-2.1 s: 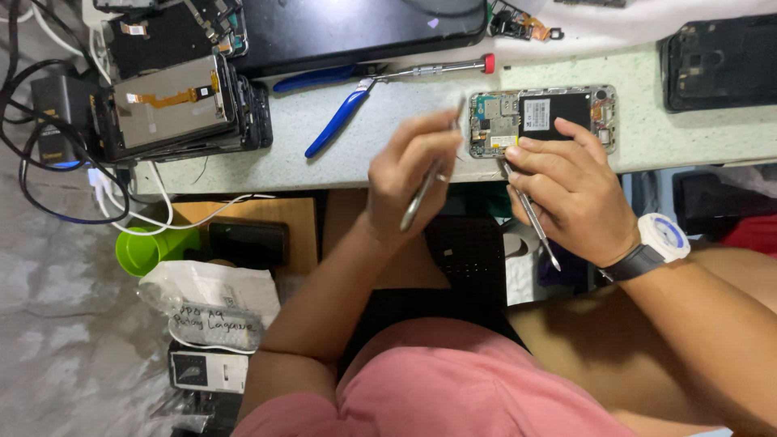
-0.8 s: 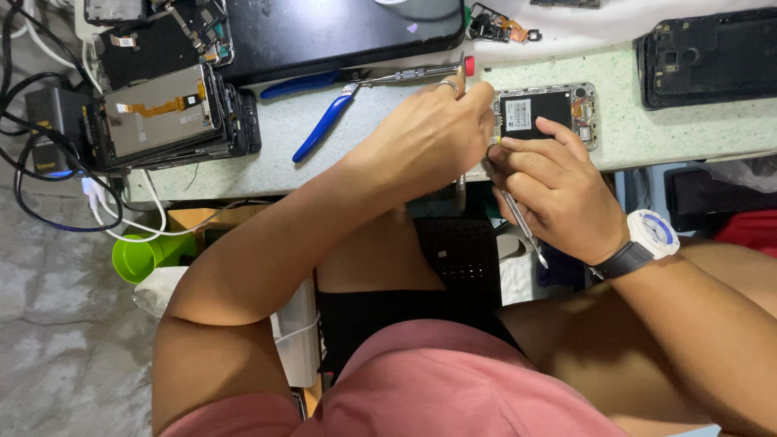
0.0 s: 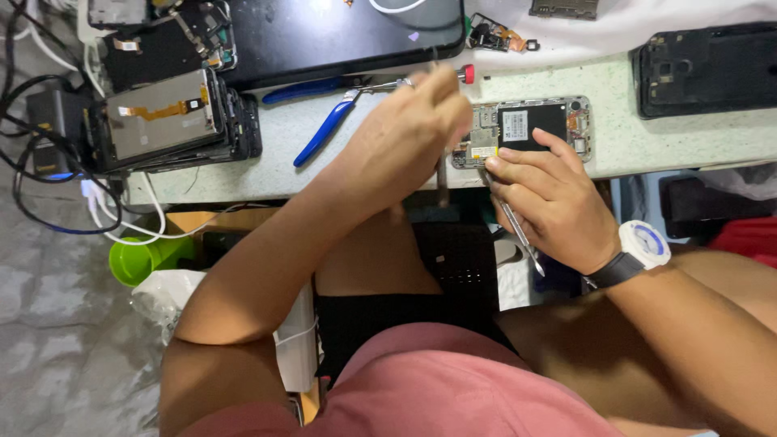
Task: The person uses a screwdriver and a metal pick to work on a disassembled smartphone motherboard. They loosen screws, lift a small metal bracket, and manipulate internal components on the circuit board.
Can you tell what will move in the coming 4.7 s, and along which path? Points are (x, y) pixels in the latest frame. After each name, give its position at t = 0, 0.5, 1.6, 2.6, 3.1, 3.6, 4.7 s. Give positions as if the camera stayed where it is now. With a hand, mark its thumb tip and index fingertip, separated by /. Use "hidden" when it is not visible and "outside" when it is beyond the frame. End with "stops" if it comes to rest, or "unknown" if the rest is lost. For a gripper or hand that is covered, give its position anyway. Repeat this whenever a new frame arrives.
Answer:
metal pick with flat blade: (439, 136) (459, 151) (395, 159) (408, 185) (419, 198) (440, 193) (436, 202)
left hand: (451, 116)/(453, 117) (467, 152)/(461, 147) (413, 149)/(409, 144) (426, 185)/(432, 179) (426, 207)/(429, 201) (437, 209)/(445, 203) (443, 211)/(445, 203)

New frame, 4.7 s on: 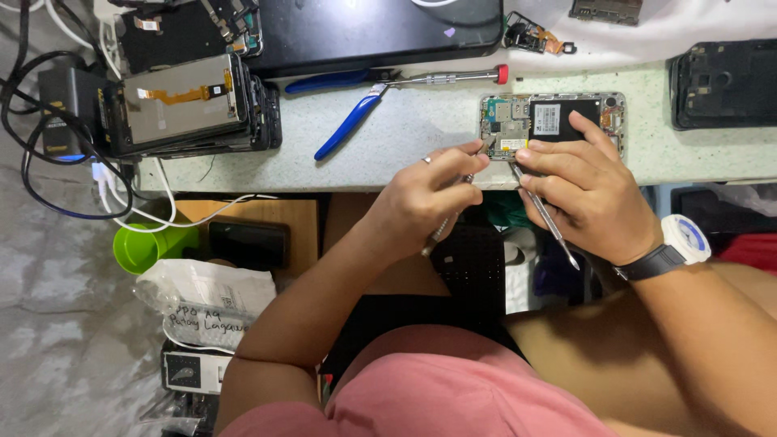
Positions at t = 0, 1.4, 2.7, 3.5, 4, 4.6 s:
metal pick with flat blade: (459, 198) (473, 193) (473, 112) (471, 104) (399, 131) (441, 198)
left hand: (465, 207)/(469, 199) (479, 190)/(476, 192) (493, 131)/(483, 108) (494, 118)/(487, 101) (411, 126)/(439, 121) (457, 189)/(459, 179)

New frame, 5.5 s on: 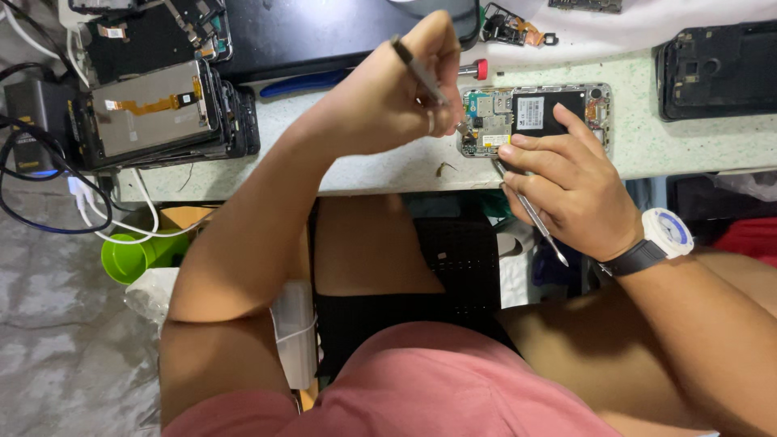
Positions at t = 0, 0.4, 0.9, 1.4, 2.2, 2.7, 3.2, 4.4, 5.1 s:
metal pick with flat blade: (431, 87) (454, 157) (452, 207) (430, 186) (460, 202) (437, 190) (408, 172) (479, 140) (413, 149)
left hand: (449, 117)/(445, 76) (468, 155)/(470, 139) (459, 205)/(444, 206) (453, 179)/(441, 174) (469, 194)/(463, 198) (465, 166)/(447, 172) (436, 159)/(438, 126) (475, 142)/(463, 130) (425, 142)/(433, 138)

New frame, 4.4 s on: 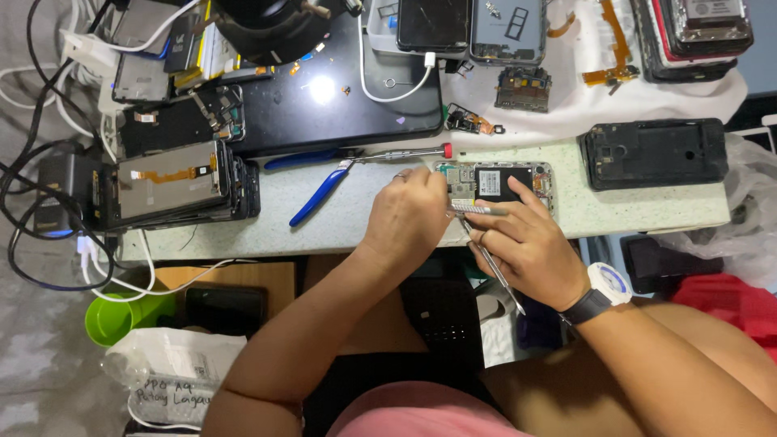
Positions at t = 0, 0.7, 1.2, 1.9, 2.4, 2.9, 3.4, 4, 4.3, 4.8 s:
metal pick with flat blade: (449, 205) (396, 212) (418, 216) (413, 221) (386, 217) (388, 224) (397, 240) (409, 243) (412, 239) (411, 236)
left hand: (446, 206)/(436, 197) (406, 207)/(411, 203) (422, 211)/(430, 206) (414, 210)/(422, 213) (417, 205)/(409, 194) (422, 227)/(414, 200) (416, 233)/(418, 222) (424, 230)/(429, 219) (428, 227)/(429, 214) (425, 223)/(432, 209)

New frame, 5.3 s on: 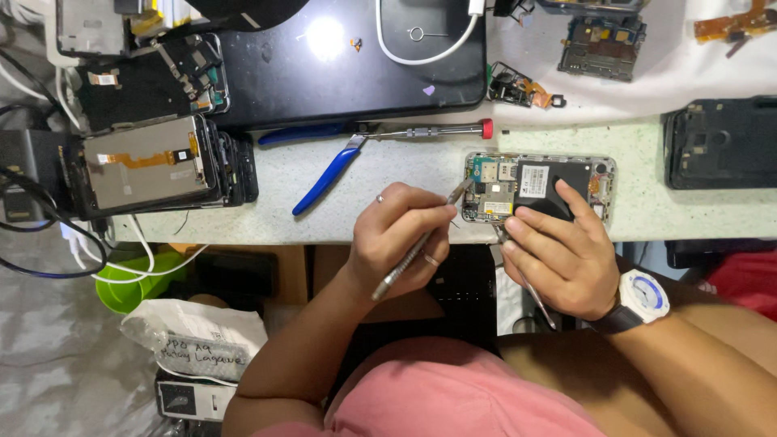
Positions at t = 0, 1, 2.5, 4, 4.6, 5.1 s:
opened smartphone chassis: (539, 189) (540, 190) (535, 190) (550, 203) (547, 196) (544, 209)
metal pick with flat blade: (422, 239) (424, 229) (428, 235) (398, 223) (409, 224) (411, 219)
slim silver screwdriver: (526, 277) (523, 276) (528, 276) hidden (592, 228) (600, 238)
left hand: (441, 222)/(450, 210) (445, 212)/(451, 201) (447, 219)/(451, 210) (427, 213)/(427, 208) (452, 217)/(448, 200) (454, 216)/(444, 199)
right hand: (507, 245)/(509, 246) (507, 246)/(510, 247) (504, 246)/(511, 246) (673, 188)/(674, 191) (557, 248)/(580, 188) (552, 251)/(573, 193)

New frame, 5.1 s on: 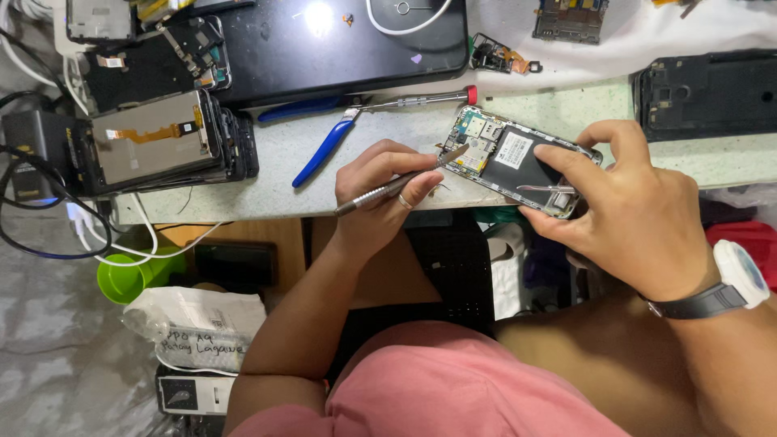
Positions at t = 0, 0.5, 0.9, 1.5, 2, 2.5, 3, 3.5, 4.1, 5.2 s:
opened smartphone chassis: (520, 160) (517, 156) (518, 148) (506, 152) (506, 154) (507, 155) (503, 157) (500, 156) (491, 161) (498, 163)
metal pick with flat blade: (402, 181) (399, 177) (407, 176) (422, 219) (456, 225) (461, 223) (464, 222) (450, 217) (418, 170) (436, 164)
slim silver screwdriver: (574, 191) (575, 181) (580, 162) (556, 170) (556, 176) (556, 180) (557, 181) (551, 185) (564, 142) (565, 134)
green phone motherboard: (475, 142) (472, 135) (470, 128) (461, 131) (462, 130) (462, 130) (463, 131) (466, 125) (463, 132) (473, 127)
left hand: (440, 176)/(431, 161) (439, 167)/(427, 153) (442, 173)/(431, 154) (452, 194)/(443, 190) (465, 208)/(468, 185) (466, 209)/(467, 190) (473, 204)/(472, 193) (460, 207)/(466, 189) (473, 180)/(431, 124) (473, 163)/(447, 111)
right hand: (533, 209)/(547, 151) (531, 204)/(550, 148) (521, 195)/(544, 137) (498, 198)/(528, 137) (498, 198)/(530, 142) (500, 201)/(529, 146) (501, 202)/(530, 152) (501, 209)/(530, 156) (521, 145)/(507, 121) (526, 141)/(506, 123)

